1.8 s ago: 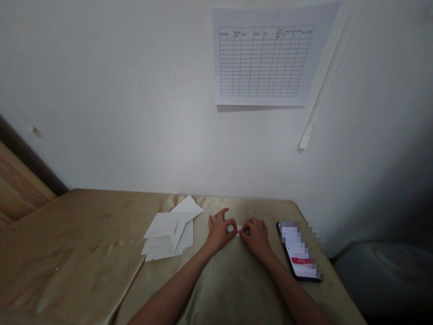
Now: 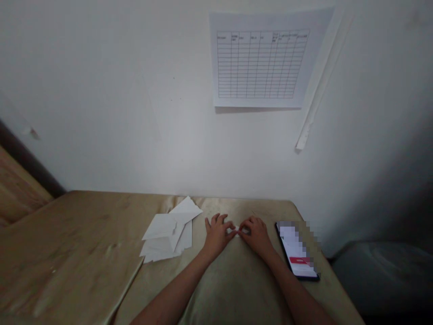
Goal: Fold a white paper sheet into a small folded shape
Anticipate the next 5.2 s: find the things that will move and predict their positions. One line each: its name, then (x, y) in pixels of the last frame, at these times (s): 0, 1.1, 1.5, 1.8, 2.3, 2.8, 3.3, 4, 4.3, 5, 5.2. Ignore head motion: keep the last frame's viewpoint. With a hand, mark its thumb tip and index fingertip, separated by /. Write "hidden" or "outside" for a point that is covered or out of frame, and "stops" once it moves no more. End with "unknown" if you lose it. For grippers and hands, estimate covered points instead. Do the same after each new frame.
right hand: (239, 231)/(240, 230) (245, 232)/(244, 231) (243, 235)/(246, 237) (242, 239)/(244, 242) (247, 233)/(238, 226) (244, 234)/(237, 229) (244, 234)/(236, 227) (240, 235)/(235, 232) stops

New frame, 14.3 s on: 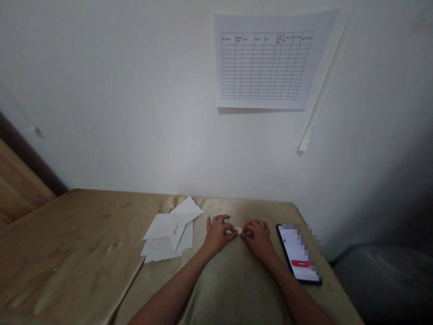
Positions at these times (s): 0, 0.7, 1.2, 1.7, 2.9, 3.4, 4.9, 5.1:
left hand: (237, 234)/(236, 234) (236, 233)/(235, 232) (236, 233)/(236, 233) (236, 234)/(236, 232) (230, 236)/(235, 232) (237, 235)/(236, 232) (236, 236)/(237, 229) (238, 243)/(237, 230)

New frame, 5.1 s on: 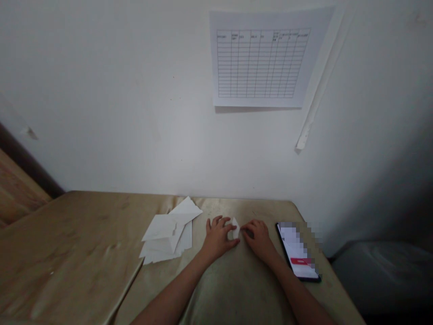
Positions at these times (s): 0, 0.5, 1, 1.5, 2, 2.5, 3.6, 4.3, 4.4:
left hand: (238, 243)/(236, 229) (226, 235)/(237, 230) (234, 235)/(234, 231) stops

